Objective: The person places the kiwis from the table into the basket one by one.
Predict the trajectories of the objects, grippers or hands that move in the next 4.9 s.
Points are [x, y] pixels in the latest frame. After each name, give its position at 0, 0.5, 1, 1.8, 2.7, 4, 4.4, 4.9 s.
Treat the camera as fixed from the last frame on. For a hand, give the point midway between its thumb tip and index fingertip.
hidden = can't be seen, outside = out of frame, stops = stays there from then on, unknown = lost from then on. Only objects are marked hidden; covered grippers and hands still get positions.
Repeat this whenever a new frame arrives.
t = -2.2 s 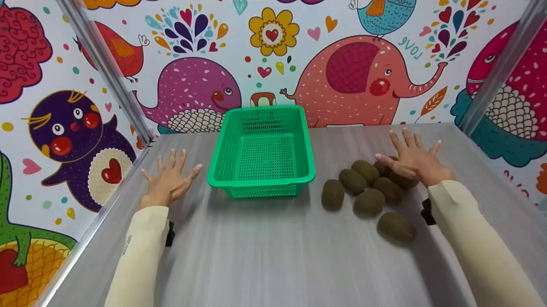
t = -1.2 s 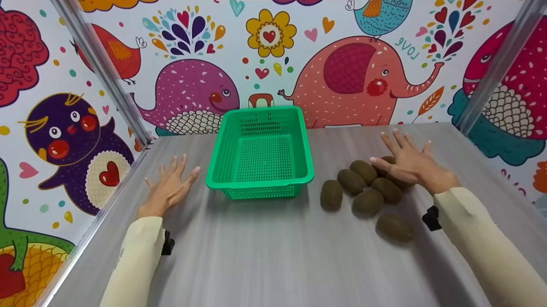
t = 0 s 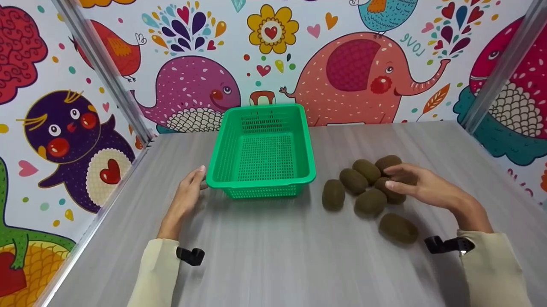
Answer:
brown kiwi: [398, 229] [398, 229] [398, 229] [397, 230] [397, 230] [374, 197] [369, 189] [354, 170]
left hand: [203, 171] [206, 172] [211, 174] stops
right hand: [386, 182] [393, 198] [392, 214] [388, 227] [386, 227] [370, 193] [366, 183] [356, 163]

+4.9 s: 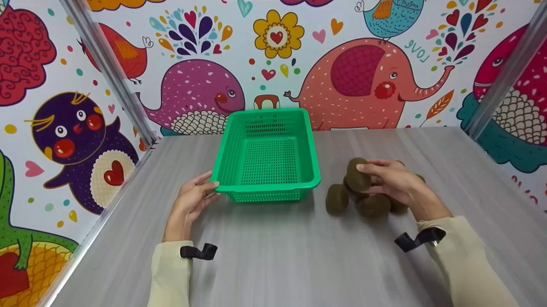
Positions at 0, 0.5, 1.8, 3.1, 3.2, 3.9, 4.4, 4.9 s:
green plastic basket: [268, 158] [268, 162] [267, 166] stops
brown kiwi: [359, 175] [345, 164] [293, 138] [284, 150] [285, 150] [282, 151] [262, 149] [262, 149]
left hand: [215, 181] [213, 185] [213, 190] stops
right hand: [360, 168] [343, 158] [292, 131] [286, 145] [286, 145] [288, 146] [288, 140] [291, 138]

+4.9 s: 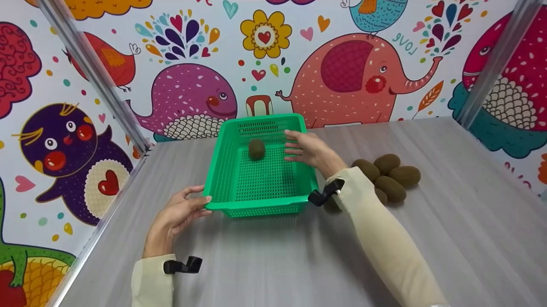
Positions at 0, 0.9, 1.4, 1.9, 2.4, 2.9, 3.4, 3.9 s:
right hand: [285, 137] [309, 147] [330, 147] [352, 147] [375, 140] [404, 135] [420, 141] [425, 151]

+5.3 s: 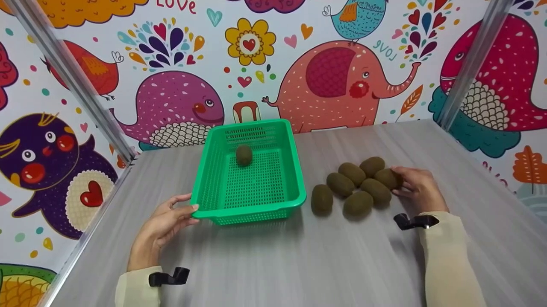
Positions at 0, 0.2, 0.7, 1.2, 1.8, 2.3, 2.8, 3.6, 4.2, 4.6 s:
brown kiwi: [389, 178] [388, 178] [388, 177] [389, 176] [392, 170] [393, 163] [385, 156] [367, 153] [349, 153] [334, 150]
right hand: [391, 174] [387, 175] [388, 176] [391, 176] [393, 167] [396, 160] [389, 152] [372, 148] [354, 148] [336, 146]

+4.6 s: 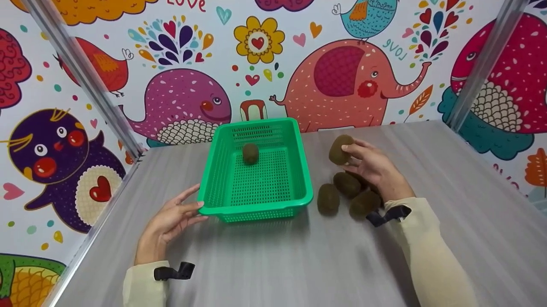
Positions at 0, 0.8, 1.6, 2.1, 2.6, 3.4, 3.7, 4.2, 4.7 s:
brown kiwi: [342, 149] [316, 141] [293, 138] [282, 137] [274, 139] [273, 153] [271, 153] [268, 154] [271, 150]
right hand: [344, 145] [318, 137] [297, 134] [285, 133] [278, 136] [276, 149] stops

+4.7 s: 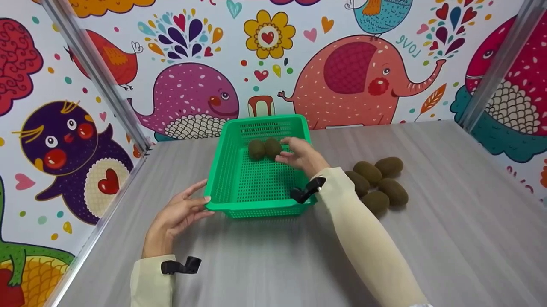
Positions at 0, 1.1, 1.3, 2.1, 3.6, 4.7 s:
right hand: [285, 146] [307, 138] [311, 140] [337, 150] [383, 148] [403, 159]

